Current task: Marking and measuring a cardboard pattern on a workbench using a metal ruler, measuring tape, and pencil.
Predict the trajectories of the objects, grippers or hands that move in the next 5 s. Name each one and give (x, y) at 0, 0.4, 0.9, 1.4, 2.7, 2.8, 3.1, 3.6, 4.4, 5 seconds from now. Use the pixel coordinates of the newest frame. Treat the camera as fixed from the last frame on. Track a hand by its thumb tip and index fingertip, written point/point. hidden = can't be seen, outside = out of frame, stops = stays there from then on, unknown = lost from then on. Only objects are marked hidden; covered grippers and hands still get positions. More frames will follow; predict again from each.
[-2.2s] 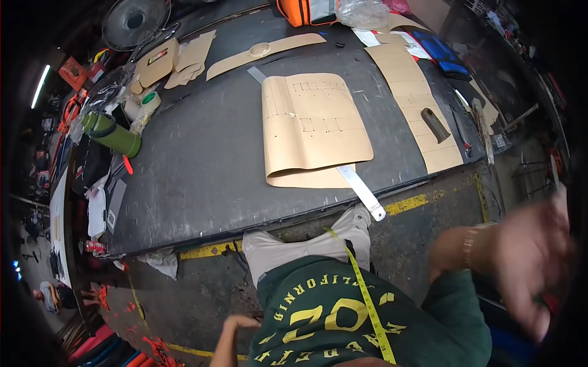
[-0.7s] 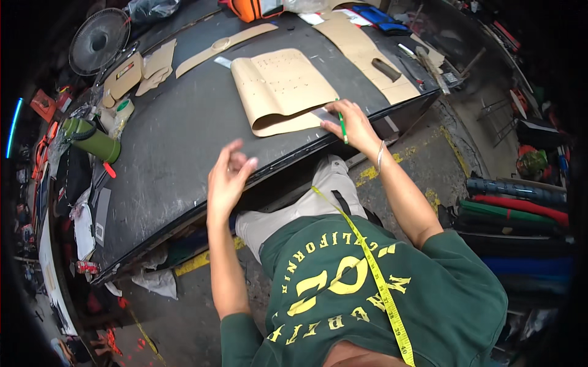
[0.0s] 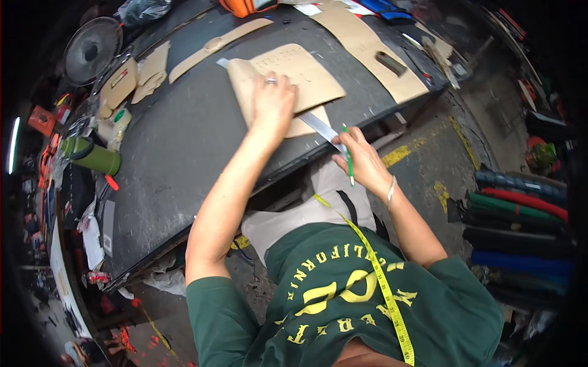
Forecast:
large tan cardboard pattern sheet: (292, 81) (233, 93) (236, 131) (245, 122) (249, 106) (247, 100) (255, 100) (252, 100) (268, 118) (268, 118)
long metal ruler: (311, 120) (279, 96) (283, 94) (290, 113) (288, 90) (283, 89) (290, 114) (287, 111) (255, 141) (257, 147)
green pencil: (348, 154) (353, 162) (368, 157) (361, 174) (374, 166) (371, 169) (371, 178) (375, 175) (331, 205) (323, 206)
left hand: (287, 99)/(291, 90) (188, 100)/(171, 89) (195, 161)/(183, 165) (221, 161)/(209, 155) (242, 118)/(237, 92) (242, 114)/(238, 89) (223, 101)/(206, 90) (191, 111)/(180, 102) (233, 124)/(224, 106) (233, 130)/(221, 108)
right hand: (344, 158)/(341, 141) (349, 160)/(341, 147) (352, 156)/(348, 140) (348, 173)/(346, 154) (354, 161)/(358, 145) (351, 165)/(355, 150) (354, 176)/(356, 161) (357, 175)/(358, 161) (322, 205)/(308, 192) (316, 207)/(300, 192)

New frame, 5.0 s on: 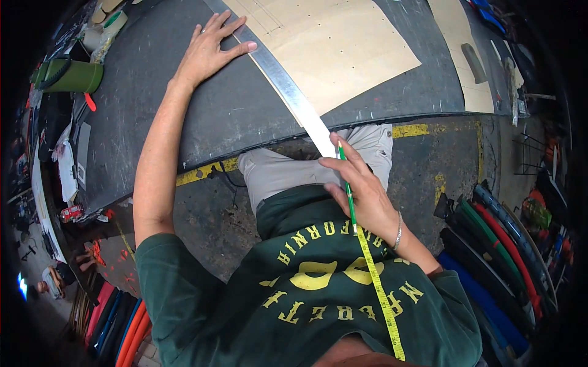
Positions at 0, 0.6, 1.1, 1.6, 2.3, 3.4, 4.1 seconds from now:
green pencil: (347, 188) (349, 187) (343, 166) (344, 172) (345, 174) (330, 159) (283, 93)
right hand: (337, 185)/(327, 163) (331, 189)/(324, 164) (333, 165)/(323, 143) (333, 166)/(320, 147) (333, 171)/(321, 150) (319, 143)/(320, 137) (270, 81)/(275, 76)

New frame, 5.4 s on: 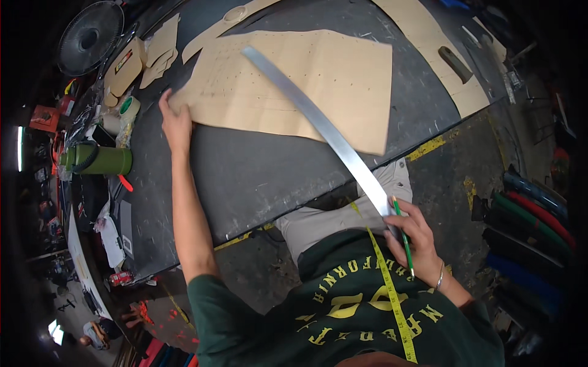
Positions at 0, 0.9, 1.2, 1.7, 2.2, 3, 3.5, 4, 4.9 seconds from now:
large tan cardboard pattern sheet: (280, 87) (280, 141) (286, 145) stops
long metal ruler: (326, 127) (270, 162) (270, 162) (278, 169) (317, 151) (329, 150) (312, 156) (304, 146) (304, 144)
green pencil: (403, 239) (356, 211) (360, 214) (348, 232) (351, 208) (369, 200) (349, 212) stops
left hand: (186, 104)/(171, 91) (197, 215)/(175, 212) (186, 230)/(163, 223) (275, 183)/(261, 120) (295, 121)/(283, 82) (294, 115)/(283, 75) (286, 124)/(269, 82) (286, 130)/(260, 84) unknown
right hand: (392, 235)/(390, 222) (345, 209)/(337, 195) (347, 215)/(340, 197) (336, 239)/(329, 223) (339, 213)/(333, 189) (352, 205)/(348, 186) (334, 213)/(332, 196) (337, 214)/(331, 198) unknown

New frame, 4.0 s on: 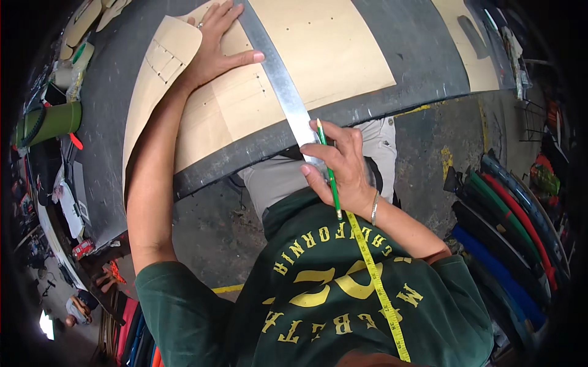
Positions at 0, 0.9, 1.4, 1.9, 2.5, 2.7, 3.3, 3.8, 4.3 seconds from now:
green pencil: (329, 171) (329, 170) (329, 169) (332, 168) (344, 144) (340, 147) (343, 145) (328, 102) (342, 109)

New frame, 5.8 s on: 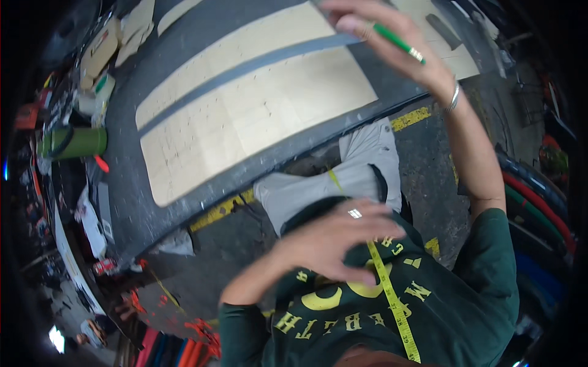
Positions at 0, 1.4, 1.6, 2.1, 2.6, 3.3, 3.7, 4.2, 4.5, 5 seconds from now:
green pencil: (395, 39) (389, 136) (425, 144) (377, 111) (381, 116) (368, 111) (384, 108) stops
yellow measuring tape: (384, 280) (405, 217) (401, 213) (395, 205) (389, 191) (402, 184) (400, 183) (393, 182) (392, 184) (411, 178)
left hand: (377, 270)/(404, 231) (292, 173)/(288, 167) (319, 192)/(322, 180) (305, 133)/(297, 132) (296, 139)/(290, 135) (289, 141)/(282, 141) (296, 136)/(289, 136) stops
right hand: (342, 35)/(334, 15) (376, 151)/(379, 149) (420, 116)/(380, 106) (352, 108)/(354, 101) (358, 112)/(359, 105) (360, 107)/(362, 96) (366, 104)/(367, 92) stops

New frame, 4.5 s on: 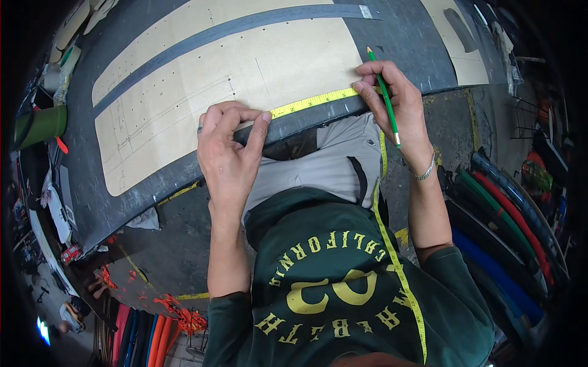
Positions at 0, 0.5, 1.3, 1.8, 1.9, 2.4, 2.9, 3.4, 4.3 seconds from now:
green pencil: (385, 97) (386, 97) (394, 90) (400, 92) (399, 92) (400, 92) (401, 92) (339, 109) (361, 80)
yellow measuring tape: (378, 188) (401, 186) (404, 186) (405, 189) (405, 189) (404, 189) (397, 189) (378, 209) (372, 198)
left hand: (269, 117)/(258, 117) (267, 115)/(256, 114) (269, 125)/(286, 114) (267, 125)/(283, 115) (268, 123)/(281, 114) (267, 117)/(263, 105) (268, 124)/(286, 113) (269, 124)/(288, 111) (269, 116)/(263, 108)
right hand: (360, 85)/(364, 69) (361, 86)/(366, 69) (373, 81)/(377, 63) (380, 81)/(384, 61) (379, 80)/(383, 60) (379, 80)/(384, 60) (379, 81)/(383, 61) (292, 108)/(284, 77) (319, 95)/(325, 88)

